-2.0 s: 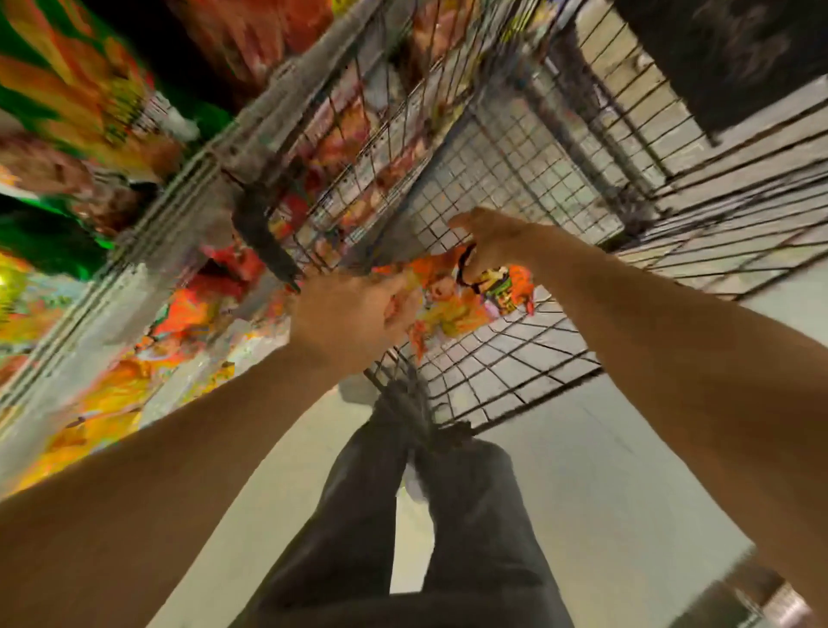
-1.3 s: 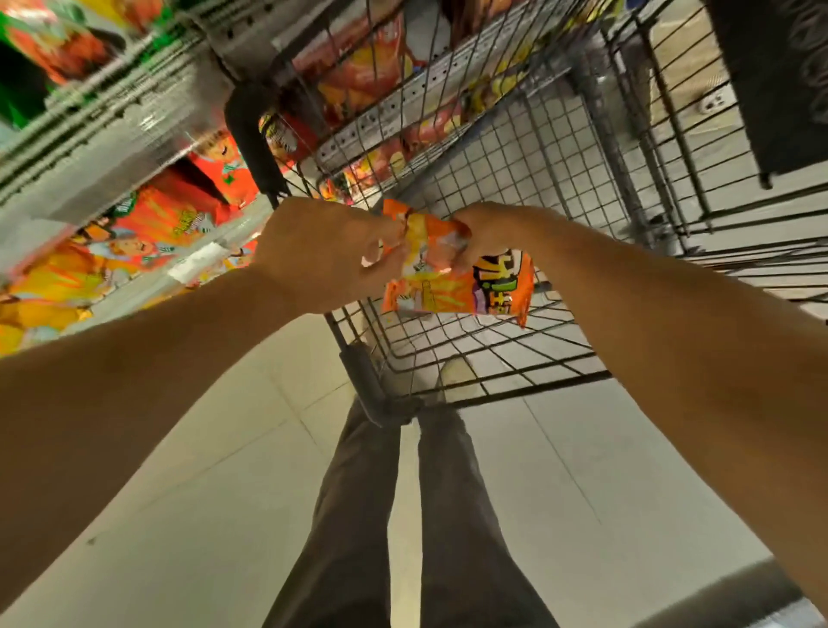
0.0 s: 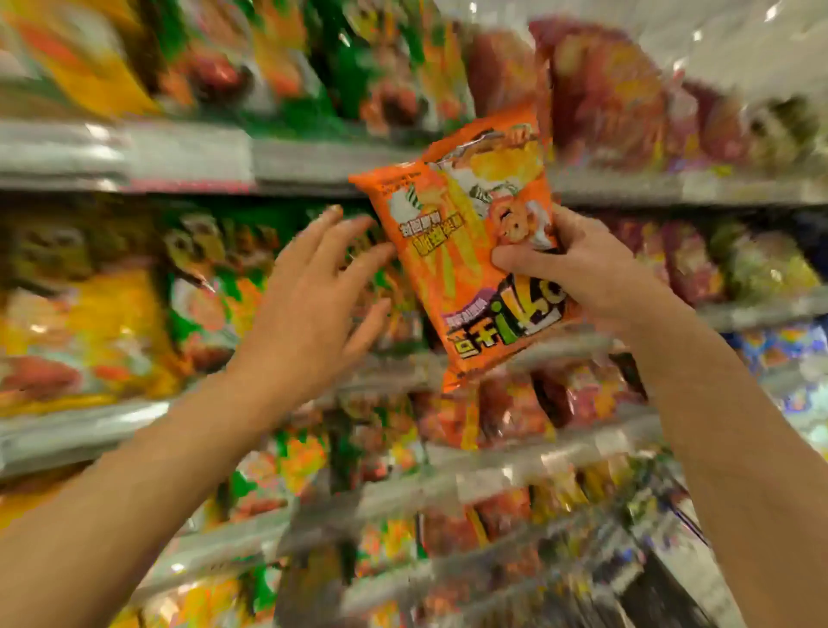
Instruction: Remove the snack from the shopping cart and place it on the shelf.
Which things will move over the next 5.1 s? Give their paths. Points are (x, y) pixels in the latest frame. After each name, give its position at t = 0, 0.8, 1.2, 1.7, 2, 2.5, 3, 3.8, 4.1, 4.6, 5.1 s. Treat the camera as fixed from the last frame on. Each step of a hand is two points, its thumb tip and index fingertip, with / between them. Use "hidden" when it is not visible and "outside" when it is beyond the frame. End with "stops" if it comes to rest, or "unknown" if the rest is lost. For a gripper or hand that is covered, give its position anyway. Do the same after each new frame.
orange snack bag: (471, 246) outside outside hidden hidden outside outside outside outside outside outside
left hand: (367, 293)/(365, 243) outside outside unknown

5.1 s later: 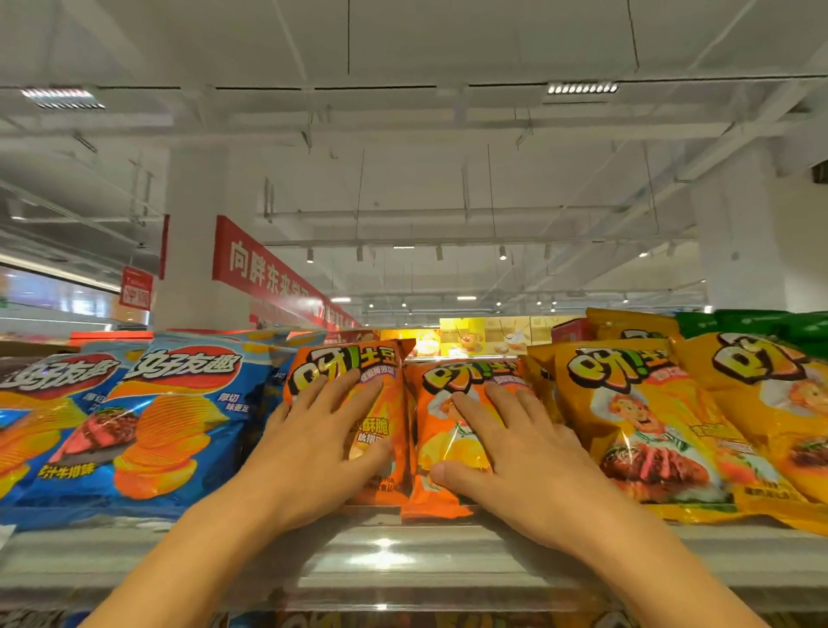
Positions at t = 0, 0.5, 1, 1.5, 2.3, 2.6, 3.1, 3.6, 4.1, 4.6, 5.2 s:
left hand: (390, 438)/(383, 370) (236, 465)/(259, 382) outside outside outside/(39, 483) (19, 547)/(74, 466) (441, 527)/(395, 470) outside/(739, 436) outside/(776, 493) outside outside
right hand: (433, 464)/(452, 386) (293, 465)/(327, 380) outside/(80, 398) (28, 482)/(110, 407) (8, 518)/(71, 428) (116, 513)/(190, 424) (508, 556)/(496, 452) outside/(809, 418) outside outside outside

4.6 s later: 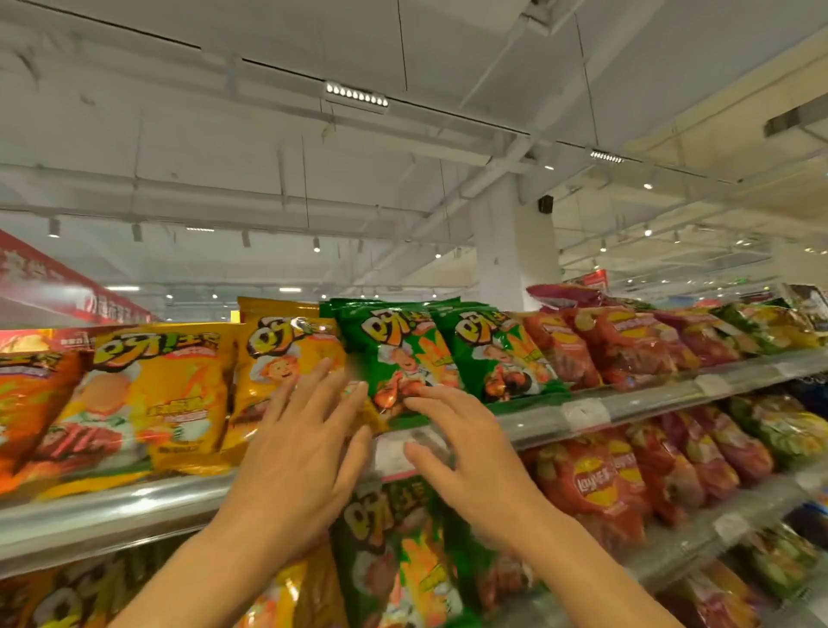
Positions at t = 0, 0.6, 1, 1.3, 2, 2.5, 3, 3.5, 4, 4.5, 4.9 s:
left hand: (365, 431)/(359, 400) (505, 427)/(456, 372) (503, 429)/(458, 383) (503, 435)/(453, 385) (541, 543)/(525, 512) outside outside outside outside outside outside
right hand: (403, 443)/(403, 393) (527, 415)/(511, 367) (524, 420)/(510, 369) (520, 421)/(509, 369) (539, 538)/(527, 472) outside/(535, 560) outside/(525, 555) outside (120, 572)/(159, 561) (86, 598)/(159, 570) (102, 594)/(162, 581)

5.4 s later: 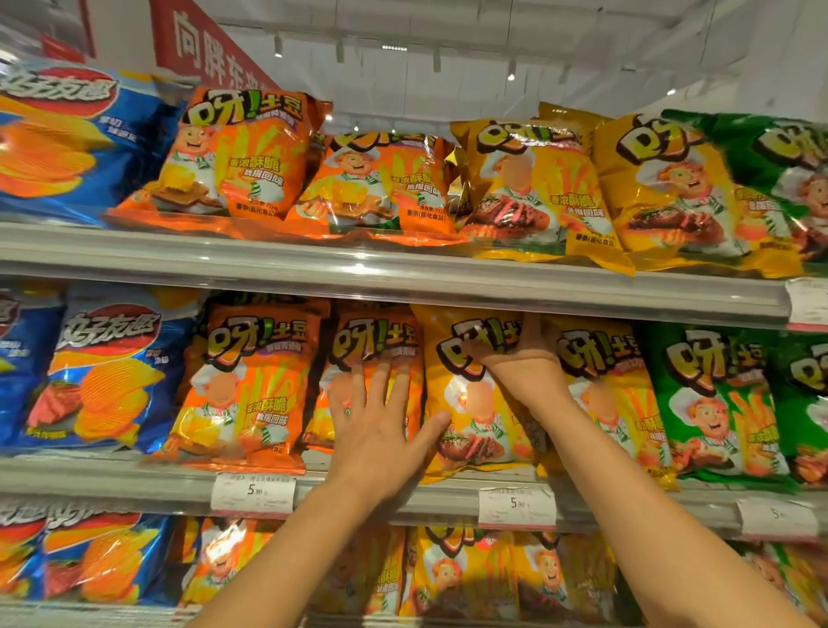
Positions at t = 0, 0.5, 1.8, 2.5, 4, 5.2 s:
yellow snack bag: (479, 392) (487, 392) (502, 393) (491, 388) (461, 384) (461, 384)
left hand: (442, 409)/(404, 360) (475, 428)/(460, 365) (521, 419)/(489, 335) (530, 442)/(506, 364) (136, 521)/(176, 464) outside/(79, 585)
right hand: (463, 345)/(515, 322) (483, 339)/(509, 352) (578, 417)/(598, 374) (572, 435)/(586, 384) (179, 457)/(217, 419) outside/(206, 560)

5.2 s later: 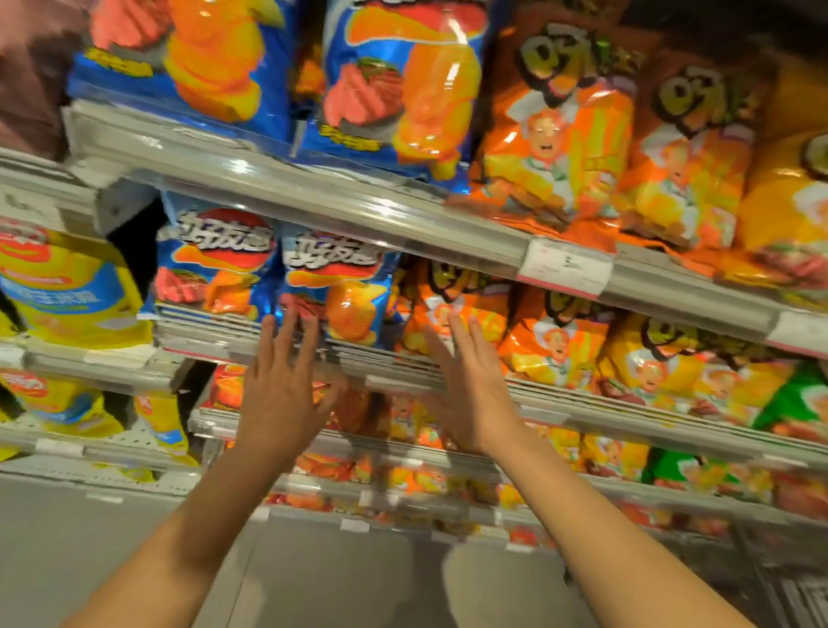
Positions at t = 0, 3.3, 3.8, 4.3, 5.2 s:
left hand: (343, 380)/(306, 321) (507, 501)/(492, 446) (512, 488)/(502, 442) (527, 476)/(513, 448) (523, 498)/(530, 462)
right hand: (417, 391)/(428, 323) (644, 480)/(663, 449) (645, 476)/(666, 447) (660, 449)/(693, 432) (518, 470)/(529, 437)

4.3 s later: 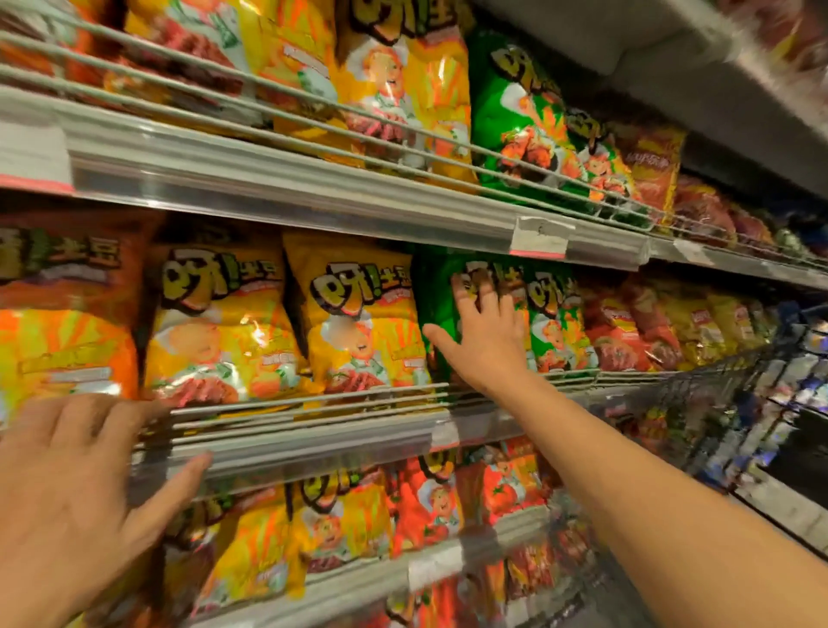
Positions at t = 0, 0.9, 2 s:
left hand: (190, 453)/(152, 410) (123, 484)/(134, 385) outside
right hand: (433, 323)/(463, 286) (142, 438)/(169, 361) outside

